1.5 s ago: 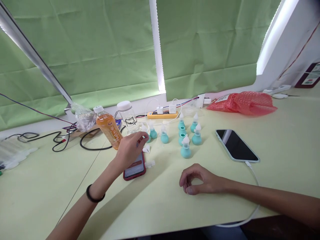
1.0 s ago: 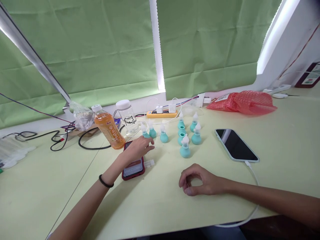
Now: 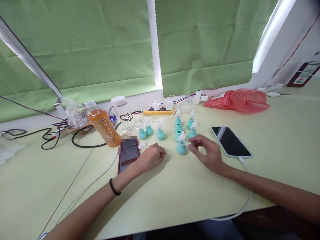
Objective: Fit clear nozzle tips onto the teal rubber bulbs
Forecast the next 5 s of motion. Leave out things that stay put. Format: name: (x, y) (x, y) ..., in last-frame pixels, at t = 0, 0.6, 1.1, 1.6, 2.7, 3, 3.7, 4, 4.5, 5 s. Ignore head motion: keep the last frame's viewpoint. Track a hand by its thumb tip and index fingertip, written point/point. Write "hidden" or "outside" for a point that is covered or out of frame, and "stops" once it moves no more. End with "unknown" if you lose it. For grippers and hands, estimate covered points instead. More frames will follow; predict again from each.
teal rubber bulb: (178, 137) (179, 137) (182, 139) (177, 163) (180, 167) (180, 167) (177, 169) (177, 167) (171, 159) (164, 170)
clear plastic connector: (146, 162) (146, 162) (146, 162) (148, 158) (182, 159) (182, 161) (182, 165) (182, 164) (183, 156) (179, 164)
left hand: (162, 156)/(166, 157) (166, 149)/(171, 149) (152, 152)/(154, 153) (149, 159)/(151, 161) (178, 162)/(182, 159) (178, 164)/(184, 158) (180, 169)/(185, 162) (181, 171)/(183, 155) (173, 165)/(177, 154) (176, 173)/(173, 171)
right hand: (190, 147)/(188, 144) (186, 142)/(180, 134) (186, 139)/(187, 139) (183, 164)/(180, 161) (184, 165)/(181, 157) (185, 167)/(180, 159) (184, 168)/(180, 163) (186, 165)/(183, 161) (187, 160)/(182, 155) (185, 169)/(176, 161)

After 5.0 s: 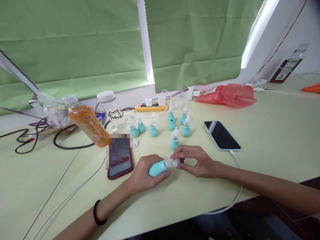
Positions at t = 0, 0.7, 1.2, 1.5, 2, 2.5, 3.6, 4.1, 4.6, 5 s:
teal rubber bulb: (157, 169) (159, 171) (162, 173) (166, 168) (173, 166) (181, 162) (183, 160) (183, 160) (185, 162) (187, 162)
clear plastic connector: (172, 163) (171, 165) (171, 165) (176, 159) (174, 150) (169, 155) (169, 156) (168, 158) (170, 159) (172, 160)
translucent nozzle tip: (134, 145) (134, 145) (134, 145) (134, 145) (134, 145) (135, 145) (161, 152) (159, 154) (162, 156) (163, 156)
left hand: (170, 172)/(166, 169) (169, 173)/(166, 174) (171, 172)/(168, 169) (174, 168)/(166, 157) (178, 174)/(174, 153) (136, 146)/(139, 141) (161, 152)/(161, 148) (160, 154)/(161, 154) (162, 157)/(165, 155) (163, 159)/(167, 156)
right hand: (178, 167)/(170, 160) (177, 170)/(168, 164) (173, 166)/(169, 168) (174, 171)/(169, 163) (176, 164)/(173, 160) (176, 164)/(177, 158) (175, 160)/(174, 156) (174, 164)/(174, 160) (175, 167)/(175, 161) (176, 167)/(177, 161)

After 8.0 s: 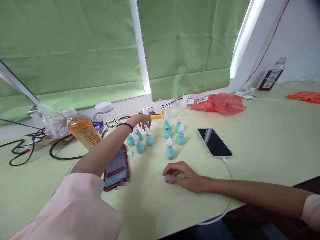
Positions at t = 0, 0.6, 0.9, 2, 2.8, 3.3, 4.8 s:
clear plastic connector: (146, 125) (166, 161) (166, 167) (167, 168) (167, 168) (168, 167) (170, 167)
left hand: (153, 126)/(152, 126) (164, 167)/(164, 168) (148, 153)/(153, 150) (163, 169)/(165, 168) (162, 170)/(165, 166) (161, 170)/(167, 166) (160, 171)/(169, 166)
right hand: (166, 178)/(165, 179) (168, 169)/(164, 158) (166, 171)/(165, 169) stops

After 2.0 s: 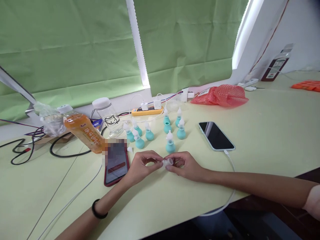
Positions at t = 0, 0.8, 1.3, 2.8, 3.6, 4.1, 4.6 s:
clear plastic connector: (167, 163) (168, 162) (169, 162) (171, 162) (166, 164) (166, 167) (165, 170)
left hand: (164, 164)/(166, 162) (163, 164)/(166, 160) (162, 165)/(168, 160) (161, 165)/(169, 160) (166, 167)/(167, 158) (167, 168)/(169, 163) (169, 171)/(169, 167)
right hand: (167, 168)/(164, 164) (167, 167)/(163, 163) (167, 166)/(163, 162) (169, 166)/(164, 162) (168, 169)/(161, 162) (169, 171)/(161, 164) (169, 175)/(162, 167)

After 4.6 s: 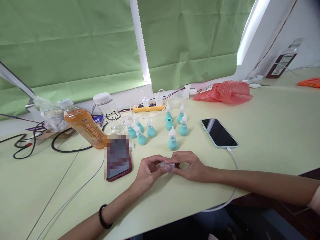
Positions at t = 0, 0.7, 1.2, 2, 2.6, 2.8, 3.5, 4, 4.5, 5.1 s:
teal rubber bulb: (169, 125) (169, 125) (169, 125) (157, 116) (159, 164) (158, 169) (157, 173) (160, 175) (168, 167) (176, 168)
clear plastic connector: (167, 166) (169, 164) (172, 160) (173, 153) (171, 159) (170, 160) (169, 169) (169, 168) (173, 153) (171, 154)
left hand: (171, 167)/(171, 163) (168, 164)/(172, 160) (163, 130)/(165, 121) (158, 120)/(155, 115) (167, 166)/(170, 157) (165, 169)/(165, 158) (169, 174)/(167, 175) (169, 173)/(168, 172) (177, 178)/(171, 152) (135, 146)/(136, 149)
right hand: (171, 171)/(164, 163) (172, 169)/(164, 160) (173, 164)/(169, 158) (176, 157)/(174, 152) (173, 162)/(170, 157) (172, 164)/(168, 159) (172, 174)/(164, 166) (171, 173)/(165, 169) (171, 169)/(169, 163) (175, 168)/(173, 161)

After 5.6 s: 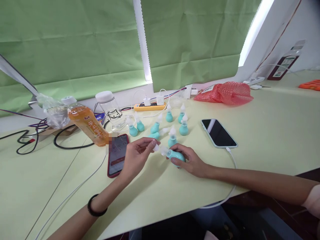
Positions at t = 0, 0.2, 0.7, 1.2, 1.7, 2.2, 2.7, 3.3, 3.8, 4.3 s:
teal rubber bulb: (154, 136) (158, 141) (158, 141) (158, 141) (158, 141) (158, 141) (158, 141) (158, 138) (144, 128) (147, 138)
teal rubber bulb: (177, 157) (177, 158) (178, 158) (179, 159) (179, 158) (179, 160) (179, 161) (178, 168) stops
clear plastic connector: (162, 133) (163, 134) (167, 136) (167, 136) (167, 136) (167, 136) (167, 136) (166, 135) (146, 119) (144, 131)
clear plastic connector: (165, 152) (164, 152) (164, 154) (165, 155) (165, 154) (164, 156) (165, 157) (170, 164) (171, 160) (172, 158)
translucent nozzle tip: (166, 130) (167, 131) (170, 133) (170, 133) (170, 133) (170, 133) (170, 133) (156, 120) (148, 112) (143, 125)
translucent nozzle tip: (156, 147) (156, 149) (156, 150) (157, 151) (157, 151) (157, 153) (156, 154) (162, 161) (164, 156) (166, 153)
teal bulb with clear nozzle: (156, 126) (164, 124) stops
left hand: (155, 143)/(157, 143) (155, 143)/(158, 144) (154, 147)/(153, 149) (158, 151)/(159, 149) (156, 149)/(158, 149) (158, 151)/(160, 150) (159, 154)/(162, 150) (162, 138)/(161, 134) (147, 125)/(145, 115) (147, 134)/(142, 119)
right hand: (171, 160)/(170, 156) (171, 160)/(170, 156) (170, 161)/(170, 156) (172, 162)/(171, 157) (170, 161)/(170, 157) (170, 156)/(172, 159) (170, 157)/(172, 160) (173, 173)/(170, 165) (173, 169)/(172, 162) (173, 168)/(172, 162)

